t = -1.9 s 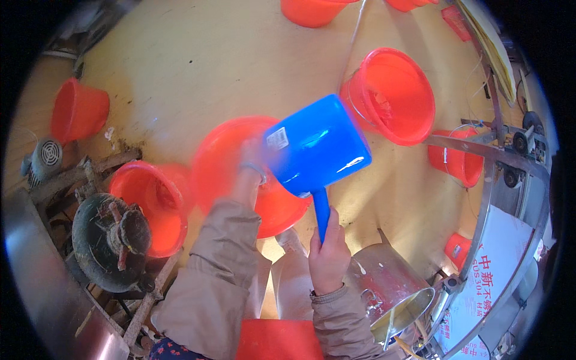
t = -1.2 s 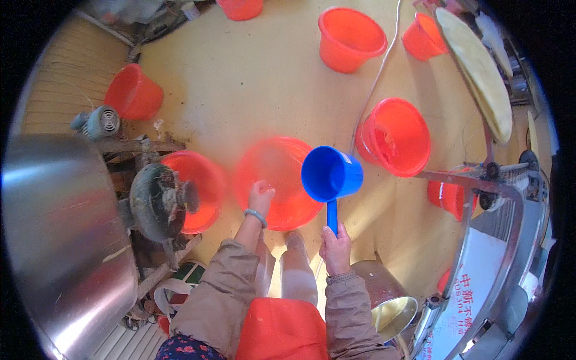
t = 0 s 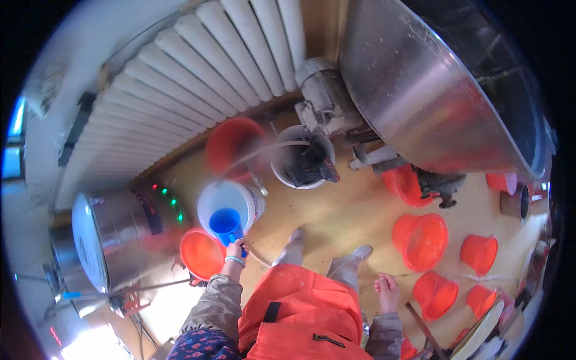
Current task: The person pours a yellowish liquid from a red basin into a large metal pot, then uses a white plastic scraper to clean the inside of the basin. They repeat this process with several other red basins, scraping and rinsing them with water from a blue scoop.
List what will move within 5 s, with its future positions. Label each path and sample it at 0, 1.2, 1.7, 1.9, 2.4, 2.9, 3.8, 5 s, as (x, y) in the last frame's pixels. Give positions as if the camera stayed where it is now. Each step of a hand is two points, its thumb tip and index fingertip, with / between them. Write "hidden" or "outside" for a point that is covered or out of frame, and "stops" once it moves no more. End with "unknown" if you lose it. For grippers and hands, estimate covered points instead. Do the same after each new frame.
left hand: (242, 238)/(241, 241) (403, 231)/(402, 228) (401, 221)/(402, 217) (398, 221)/(399, 218) (393, 223)/(393, 220) (415, 246)/(419, 246) (405, 238)/(401, 228) (412, 254)/(408, 248)
right hand: (383, 277)/(379, 276) (413, 316)/(412, 312) (423, 280)/(423, 279) (420, 263)/(421, 262) (421, 261)/(421, 259) (422, 257)/(419, 252) (424, 262)/(422, 258) (419, 259)/(417, 256)

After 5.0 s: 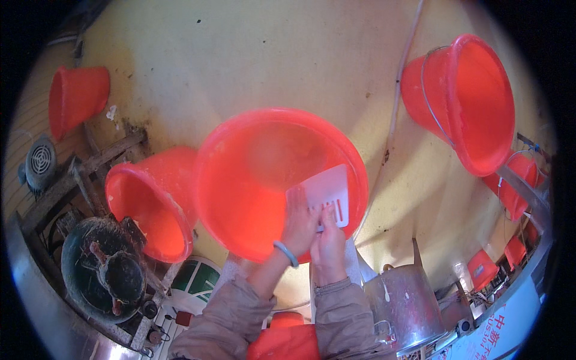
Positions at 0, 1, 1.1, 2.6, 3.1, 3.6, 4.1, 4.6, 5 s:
white slotted plastic scraper: (320, 195) (315, 197) (317, 200) (321, 184) (300, 273) hidden hidden hidden hidden
left hand: (317, 205)/(307, 189) (306, 189)/(301, 177) (292, 179)/(293, 173) (319, 216)/(315, 191) (260, 170)/(264, 185) (469, 322)/(449, 312) unknown
right hand: (330, 206)/(324, 195) (320, 206)/(314, 193) (315, 209)/(310, 194) (315, 211)/(314, 199) (285, 254)/(281, 241) outside unknown

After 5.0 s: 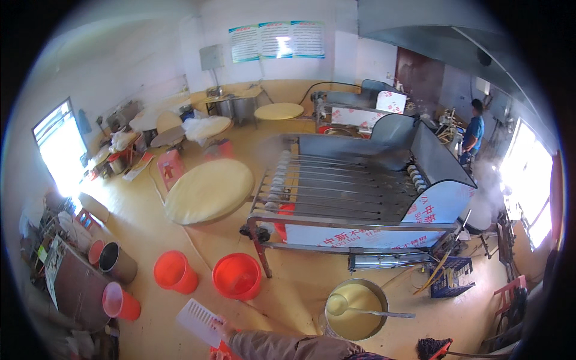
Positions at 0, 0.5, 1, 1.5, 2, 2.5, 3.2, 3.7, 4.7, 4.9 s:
white slotted plastic scraper: (202, 322) (195, 332) (193, 322) (207, 329) (196, 317) (241, 242) (266, 243) (257, 242) stops
left hand: (215, 333)/(223, 330) (194, 342)/(197, 341) outside/(215, 359) (213, 351)/(213, 348) (193, 329)/(191, 332) (230, 247)/(232, 247) (257, 240)/(255, 243) (240, 311)/(241, 312) outside outside
right hand: (211, 321)/(209, 320) (211, 330)/(210, 332) (210, 323)/(209, 324) (226, 336)/(224, 334) (295, 255)/(294, 252) (290, 208)/(289, 204) (297, 209)/(296, 205) (295, 204)/(296, 200) outside (263, 357)/(267, 353)

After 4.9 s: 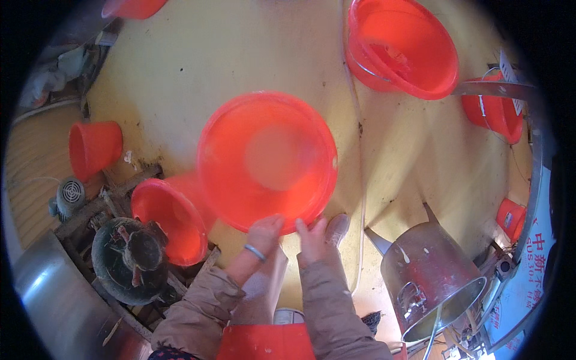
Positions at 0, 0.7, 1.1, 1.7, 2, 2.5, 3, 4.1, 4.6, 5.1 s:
large red plastic basin: (266, 163) (318, 189) (317, 186) (329, 181) (326, 182) (325, 184) (327, 181) (333, 178) (334, 173) (336, 171)
left hand: (278, 230)/(281, 220) (326, 238)/(322, 220) unknown
right hand: (298, 220)/(309, 211) (365, 225)/(380, 213) (352, 226)/(366, 211) (375, 219)/(386, 208) (373, 219)/(384, 207) (367, 216)/(379, 204) (370, 216)/(385, 203) (373, 222)/(387, 206) (378, 221)/(390, 204) (381, 218)/(390, 204)

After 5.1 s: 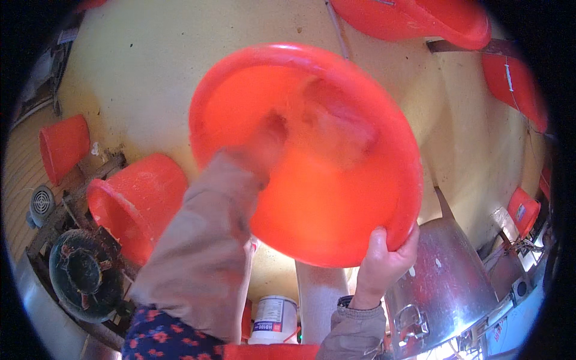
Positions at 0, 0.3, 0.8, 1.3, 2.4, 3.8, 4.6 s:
large red plastic basin: (306, 155) (300, 153) (307, 150) (296, 166) (304, 165) (330, 161) (316, 162)
left hand: (284, 142)/(273, 126) (359, 165)/(356, 154) (227, 195)/(236, 180) (324, 260)/(326, 229) (283, 155)/(275, 143) (307, 143)/(307, 134) (308, 240)/(293, 228)
right hand: (382, 232)/(398, 209) (376, 227)/(393, 205) (382, 216)/(403, 199) (364, 237)/(387, 212) (377, 239)/(395, 212) (393, 233)/(405, 213) (379, 230)/(396, 206)

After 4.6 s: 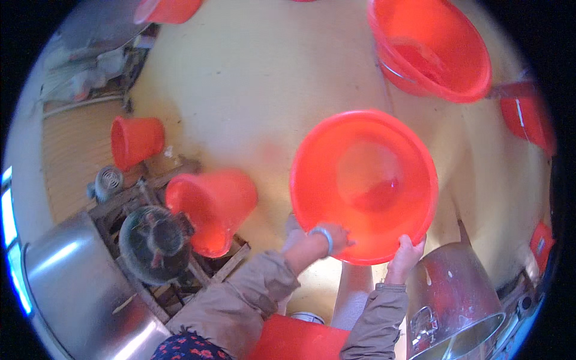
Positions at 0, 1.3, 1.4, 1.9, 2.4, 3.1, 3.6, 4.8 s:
large red plastic basin: (364, 187) outside outside outside (319, 277) (275, 74) (287, 90) (287, 91)
red basin with wire handle: (428, 47) (428, 47) (428, 47) (428, 47) (428, 47) (428, 47) (435, 56) (456, 119)
red plastic shovel scoop: (419, 61) (419, 61) (419, 61) (419, 61) (419, 61) (419, 61) (419, 61) (466, 131)
left hand: (351, 245)/(341, 237) outside outside outside (240, 328)/(248, 330) (276, 135)/(278, 127) (309, 162)/(309, 151) (407, 146)/(395, 126)
right hand: (403, 237)/(416, 221) outside outside outside (444, 318)/(449, 290) (464, 126)/(461, 135) (454, 117)/(456, 114) (480, 170)/(485, 168)

